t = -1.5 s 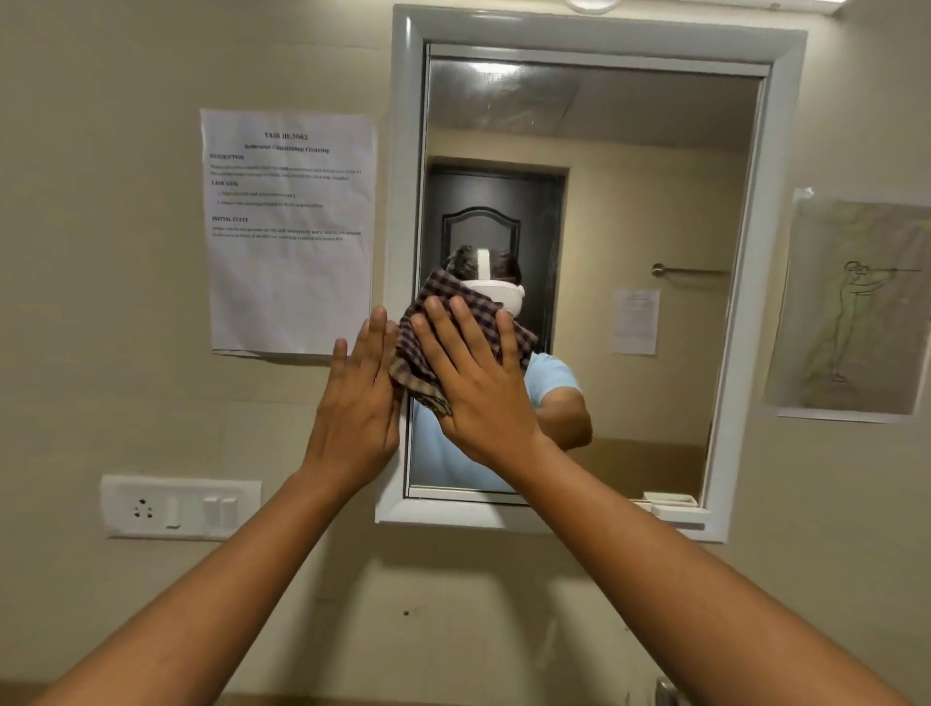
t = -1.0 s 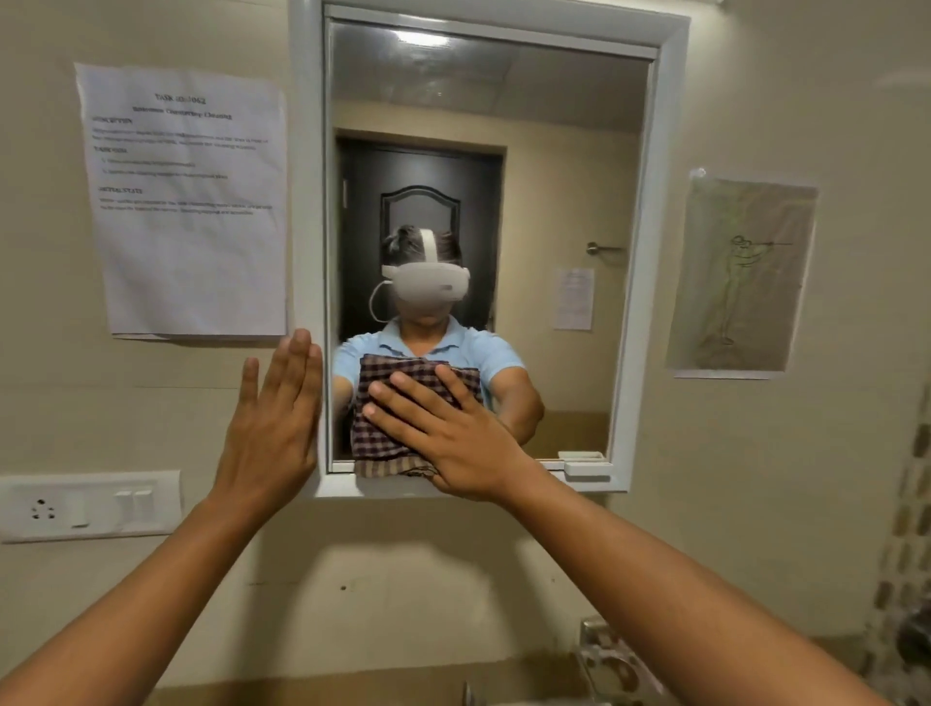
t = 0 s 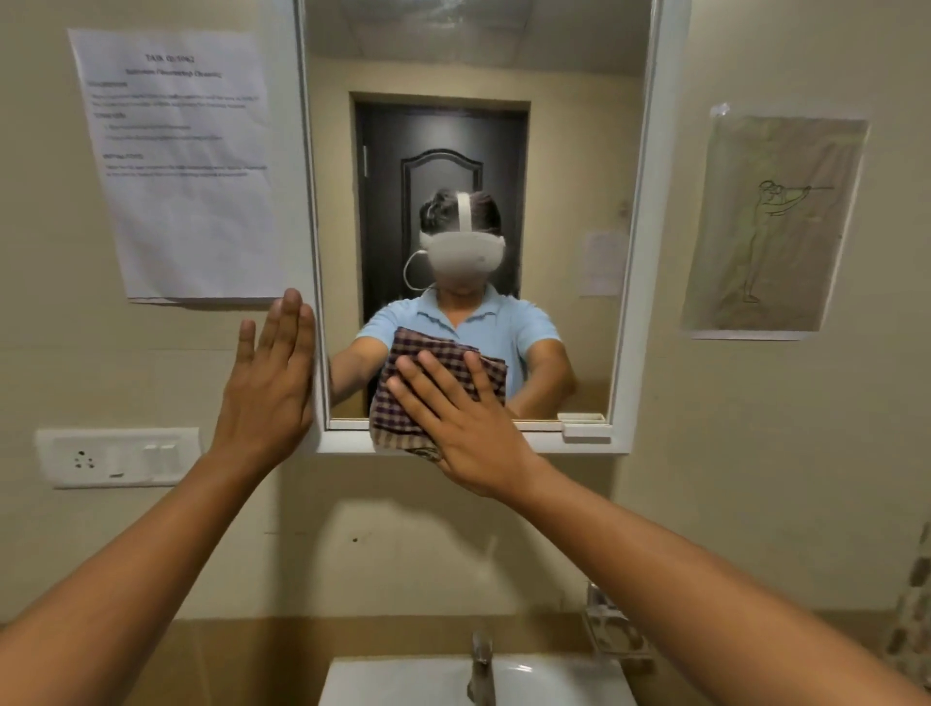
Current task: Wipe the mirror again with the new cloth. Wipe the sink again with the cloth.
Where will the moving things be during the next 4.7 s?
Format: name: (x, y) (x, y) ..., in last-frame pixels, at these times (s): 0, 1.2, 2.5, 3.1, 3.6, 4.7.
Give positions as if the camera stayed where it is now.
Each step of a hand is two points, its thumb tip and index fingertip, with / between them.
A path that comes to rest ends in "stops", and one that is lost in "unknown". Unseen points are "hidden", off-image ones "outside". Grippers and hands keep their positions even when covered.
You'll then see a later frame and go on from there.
purple and beige checkered cloth: (433, 390) (519, 437) outside outside outside outside
left hand: (306, 373)/(304, 304) (305, 377)/(301, 304) (443, 695)/(473, 701) (369, 689)/(380, 682) outside/(431, 671) outside/(435, 699)
right hand: (419, 433)/(401, 376) (542, 470)/(504, 465) (474, 703)/(448, 699) outside outside/(525, 700) outside

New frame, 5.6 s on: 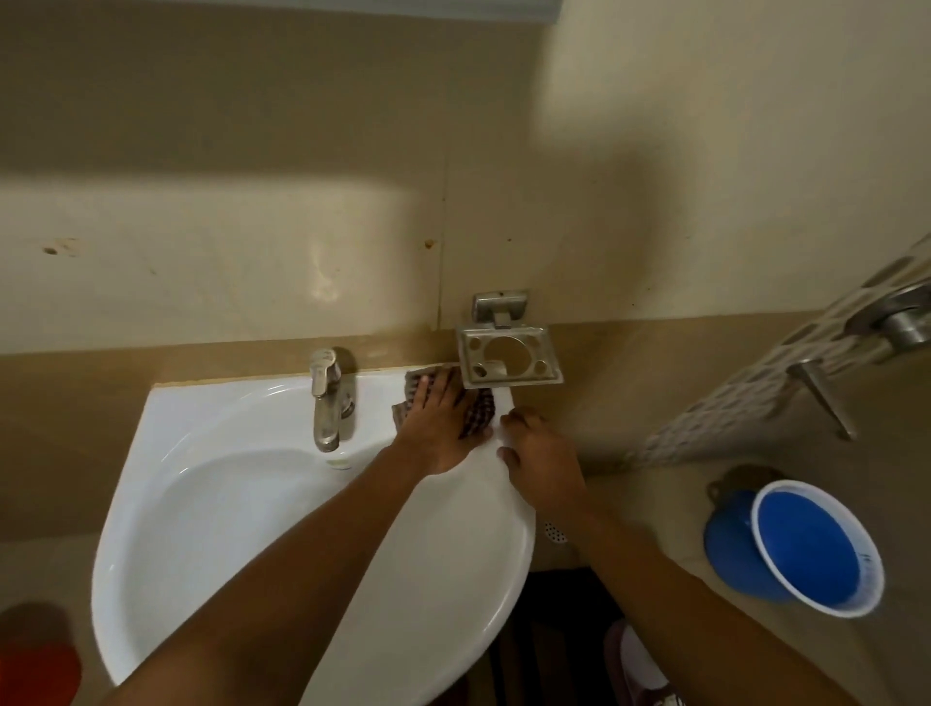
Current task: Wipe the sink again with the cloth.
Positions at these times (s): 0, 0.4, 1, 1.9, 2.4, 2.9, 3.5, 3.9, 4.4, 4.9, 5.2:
purple and beige checkered cloth: (442, 403) (477, 426) (507, 532) (159, 677) outside (153, 669) (162, 477) (180, 424) (185, 588) (374, 613) (446, 518)
left hand: (490, 426)/(476, 374) (519, 456)/(516, 398) (552, 568)/(538, 494) outside/(198, 639) outside/(342, 685) outside/(187, 622) (192, 515)/(165, 445) (216, 458)/(208, 400) (235, 625)/(228, 560) (424, 627)/(389, 577) (495, 509)/(442, 493)
right hand: (502, 446)/(503, 414) (532, 450)/(522, 455) (530, 470)/(523, 466) (417, 665)/(429, 679) (413, 679)/(430, 687) (419, 675)/(429, 682) (418, 663)/(424, 658) (413, 655)/(421, 652) (408, 656)/(417, 670) (479, 627)/(489, 607) (480, 623)/(492, 573)

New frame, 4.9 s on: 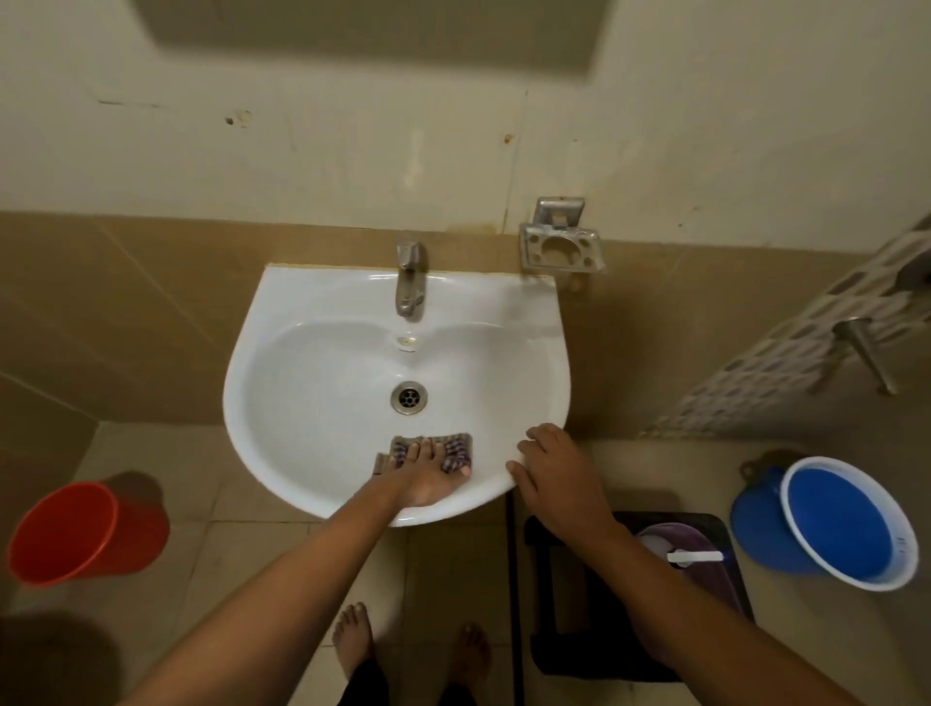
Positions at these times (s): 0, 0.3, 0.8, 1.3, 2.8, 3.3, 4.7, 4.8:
purple and beige checkered cloth: (428, 456) (491, 398) (517, 420) (328, 466) (475, 361) (458, 344) (364, 330) (358, 321)
left hand: (468, 466)/(440, 436) (535, 388)/(489, 383) (543, 431)/(530, 406) (359, 491)/(370, 452) (474, 315)/(475, 354) (432, 310)/(450, 326) (400, 322)/(350, 318) (401, 323)/(362, 302)
right hand: (516, 460)/(524, 455) (516, 460)/(529, 431) (552, 457)/(534, 442) (546, 455)/(539, 442) (533, 469)/(532, 448) (522, 442)/(524, 438) (467, 435)/(477, 437) (468, 438)/(477, 436)

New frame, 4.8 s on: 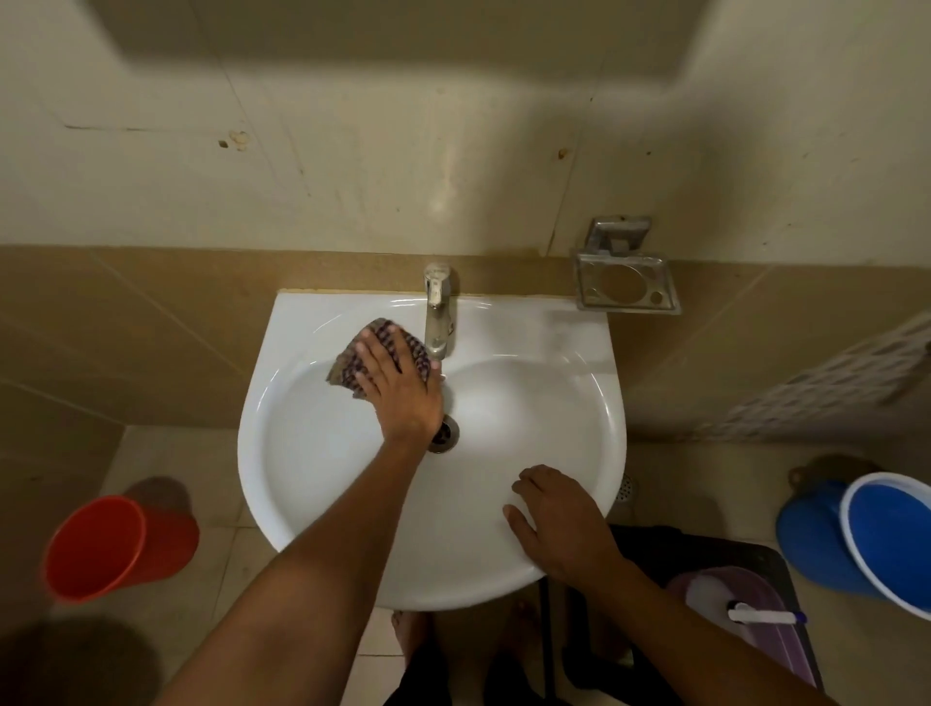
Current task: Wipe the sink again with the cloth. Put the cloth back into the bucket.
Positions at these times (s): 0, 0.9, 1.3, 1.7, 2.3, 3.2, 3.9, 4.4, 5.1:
purple and beige checkered cloth: (381, 358) (395, 517) (408, 572) (384, 527) (559, 548) outside outside outside outside
left hand: (430, 361)/(384, 335) (397, 544)/(401, 503) (428, 549)/(424, 541) (373, 472)/(399, 471) (565, 538)/(579, 522) outside outside outside/(822, 698) (755, 676)/(732, 675)
right hand: (510, 503)/(519, 495) (506, 506)/(511, 494) (471, 488)/(485, 516) (410, 506)/(406, 485) (577, 542)/(585, 498) outside outside outside outside

